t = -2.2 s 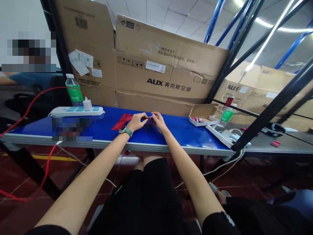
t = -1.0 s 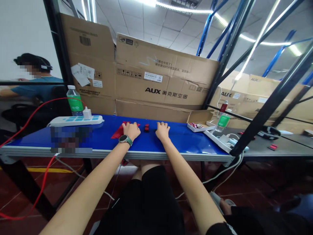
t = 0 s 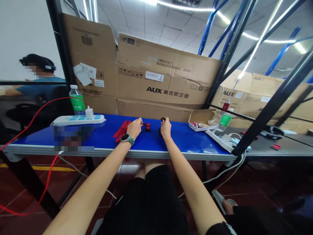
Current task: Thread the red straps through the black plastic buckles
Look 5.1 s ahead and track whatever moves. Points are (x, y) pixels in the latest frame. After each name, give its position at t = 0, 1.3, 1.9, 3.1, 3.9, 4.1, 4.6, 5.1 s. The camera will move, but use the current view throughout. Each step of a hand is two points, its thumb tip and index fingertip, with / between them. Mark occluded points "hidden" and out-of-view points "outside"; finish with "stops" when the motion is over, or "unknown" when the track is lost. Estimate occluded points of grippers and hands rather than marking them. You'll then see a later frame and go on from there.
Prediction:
red strap: (144, 125) (148, 138) (145, 138) (150, 129) (150, 135) (149, 135) (144, 134) (141, 135)
black plastic buckle: (163, 119) (150, 125) (140, 121) (146, 126) stops
left hand: (142, 126)/(143, 125) (149, 127)/(149, 122) (141, 120)/(141, 121) (146, 129)/(146, 128) (146, 127)/(149, 127) (146, 126)/(149, 127) (145, 125)/(147, 125) (145, 125)/(147, 125)
right hand: (164, 120)/(162, 119) (152, 124)/(152, 127) (145, 138)/(144, 137) (148, 128)/(148, 128) (150, 124)/(150, 123) (152, 122)/(150, 122) (149, 125)/(148, 125) (148, 127)/(149, 126)

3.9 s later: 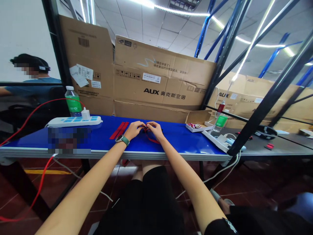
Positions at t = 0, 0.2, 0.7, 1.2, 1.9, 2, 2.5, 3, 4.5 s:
red strap: (147, 136) (146, 136) (141, 135) (138, 136) (146, 140) (150, 138) (145, 134) (150, 137) (149, 135)
black plastic buckle: (145, 127) (145, 126) (144, 126) (143, 126) (143, 124) (142, 124) (141, 126) (141, 134) hidden
left hand: (143, 128)/(146, 128) (143, 127)/(147, 128) (142, 126)/(144, 126) (142, 126)/(144, 126) (140, 124)/(142, 124) (139, 124)/(142, 124) (138, 126)/(141, 127) (145, 137)/(144, 136) (149, 136)/(148, 135)
right hand: (147, 125)/(147, 124) (149, 123)/(148, 123) (146, 126)/(145, 126) (145, 128)/(146, 127) (145, 127)/(146, 124) (145, 126)/(145, 124) (141, 133)/(142, 128) (163, 131)/(162, 129) (156, 131)/(158, 131)

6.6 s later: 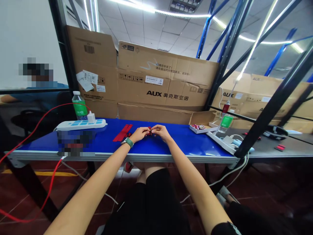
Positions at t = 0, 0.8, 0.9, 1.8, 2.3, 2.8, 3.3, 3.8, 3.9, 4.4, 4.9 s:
left hand: (149, 132)/(149, 134) (152, 133)/(150, 132) (153, 136)/(151, 133) (146, 136)/(147, 133) (149, 128)/(148, 128) (150, 129)/(150, 128) (150, 129)/(150, 129) (147, 130)/(147, 130) (147, 129)/(147, 129) (151, 133)/(150, 133) (149, 132)/(150, 133)
right hand: (152, 132)/(152, 129) (151, 132)/(151, 132) (151, 133)/(152, 133) (159, 128)/(160, 126) (152, 129)/(149, 127) (151, 130)/(150, 132) (152, 129)/(152, 131) (149, 131)/(150, 130) (149, 131)/(150, 129) (151, 130)/(152, 129) (151, 131)/(152, 129)

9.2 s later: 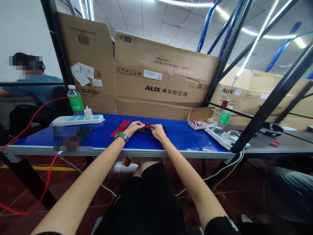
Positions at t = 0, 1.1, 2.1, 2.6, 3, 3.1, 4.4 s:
right hand: (151, 128)/(150, 130) (147, 128)/(148, 126) (151, 125)/(148, 122) (148, 126)/(147, 129) (147, 128)/(145, 128) (147, 128)/(145, 128) (149, 125)/(147, 125)

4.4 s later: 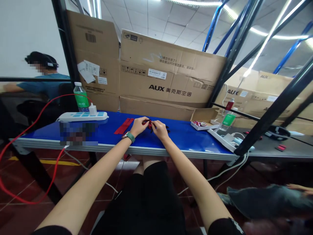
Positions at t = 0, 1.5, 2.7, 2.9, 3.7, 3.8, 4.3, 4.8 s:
right hand: (152, 123)/(150, 124) (153, 123)/(153, 123) (155, 123)/(157, 123) (156, 121)/(157, 121) (153, 122)/(156, 119) stops

